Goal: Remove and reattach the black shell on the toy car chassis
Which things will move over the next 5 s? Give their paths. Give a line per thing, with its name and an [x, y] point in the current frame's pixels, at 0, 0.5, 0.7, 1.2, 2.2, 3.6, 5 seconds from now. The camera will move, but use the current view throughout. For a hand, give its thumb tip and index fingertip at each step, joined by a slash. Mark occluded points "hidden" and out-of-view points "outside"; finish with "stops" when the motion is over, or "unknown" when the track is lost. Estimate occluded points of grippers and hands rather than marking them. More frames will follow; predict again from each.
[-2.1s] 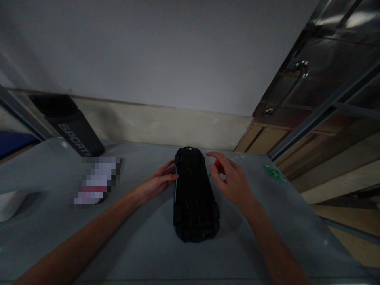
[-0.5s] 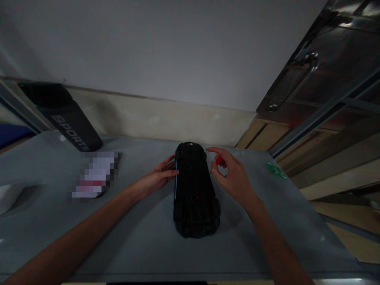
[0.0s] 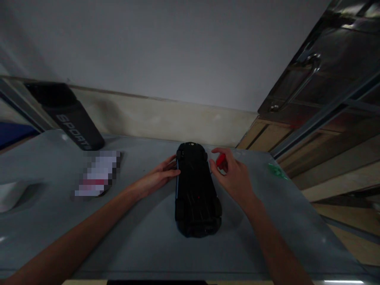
small red-handled screwdriver: [220, 161] [219, 161] [221, 162] [223, 164] [200, 171] [179, 161] [178, 160]
left hand: [181, 172]/[183, 154] [181, 172]/[183, 154] [182, 173]/[184, 154] [181, 172]/[183, 154] [181, 173]/[184, 154] [180, 175]/[183, 160] [180, 175]/[183, 163]
right hand: [211, 161]/[209, 155] [211, 162]/[208, 153] [212, 161]/[209, 156] [215, 161]/[210, 156] [195, 170]/[193, 173] [178, 164]/[176, 164] [176, 160]/[176, 163]

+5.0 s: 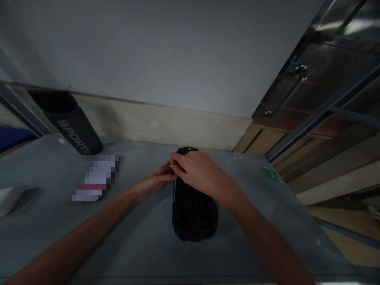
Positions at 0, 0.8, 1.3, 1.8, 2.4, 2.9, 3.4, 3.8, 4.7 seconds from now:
small red-handled screwdriver: [176, 164] [176, 165] hidden hidden [176, 168] [175, 169] [177, 165] [190, 171] [214, 181]
right hand: [174, 164]/[174, 167] [176, 169]/[175, 170] [175, 163]/[176, 163] [174, 165]/[176, 167] [177, 170]/[175, 171] [173, 172]/[174, 173] [175, 168]/[177, 167] [177, 173]/[171, 172] [211, 170]/[211, 177]

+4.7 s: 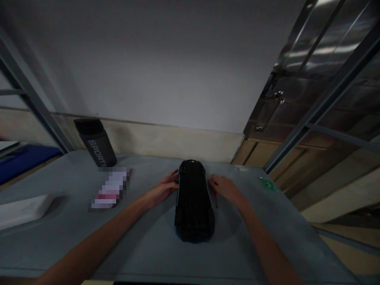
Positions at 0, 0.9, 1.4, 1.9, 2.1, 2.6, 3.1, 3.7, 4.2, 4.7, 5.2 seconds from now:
left hand: [179, 189]/[184, 172] [173, 188]/[181, 178] [176, 184]/[179, 185] stops

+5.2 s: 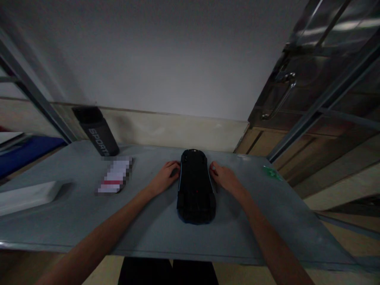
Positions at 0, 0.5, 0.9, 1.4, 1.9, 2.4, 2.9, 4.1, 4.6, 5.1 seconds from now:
small red-handled screwdriver: [214, 180] [215, 180] [216, 178] [216, 163] stops
left hand: [179, 173]/[182, 173] [184, 169]/[182, 156] [184, 171]/[183, 158] stops
right hand: [211, 171]/[210, 171] [211, 173]/[210, 173] [213, 174]/[211, 173] [218, 157]/[219, 154] [215, 160]/[214, 157] [214, 160]/[213, 157] [213, 161]/[211, 157] [212, 162]/[207, 158] [212, 163]/[205, 157] [214, 164]/[206, 154]

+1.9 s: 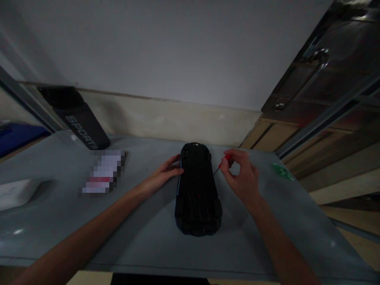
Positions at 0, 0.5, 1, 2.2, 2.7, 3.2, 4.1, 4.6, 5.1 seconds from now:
right hand: [223, 159]/[222, 155] [222, 159]/[221, 155] [220, 160]/[218, 155] [219, 160]/[213, 156] [218, 162]/[210, 155] [221, 163]/[211, 151] [220, 164]/[210, 154] [219, 161]/[213, 155] [219, 160]/[214, 155]

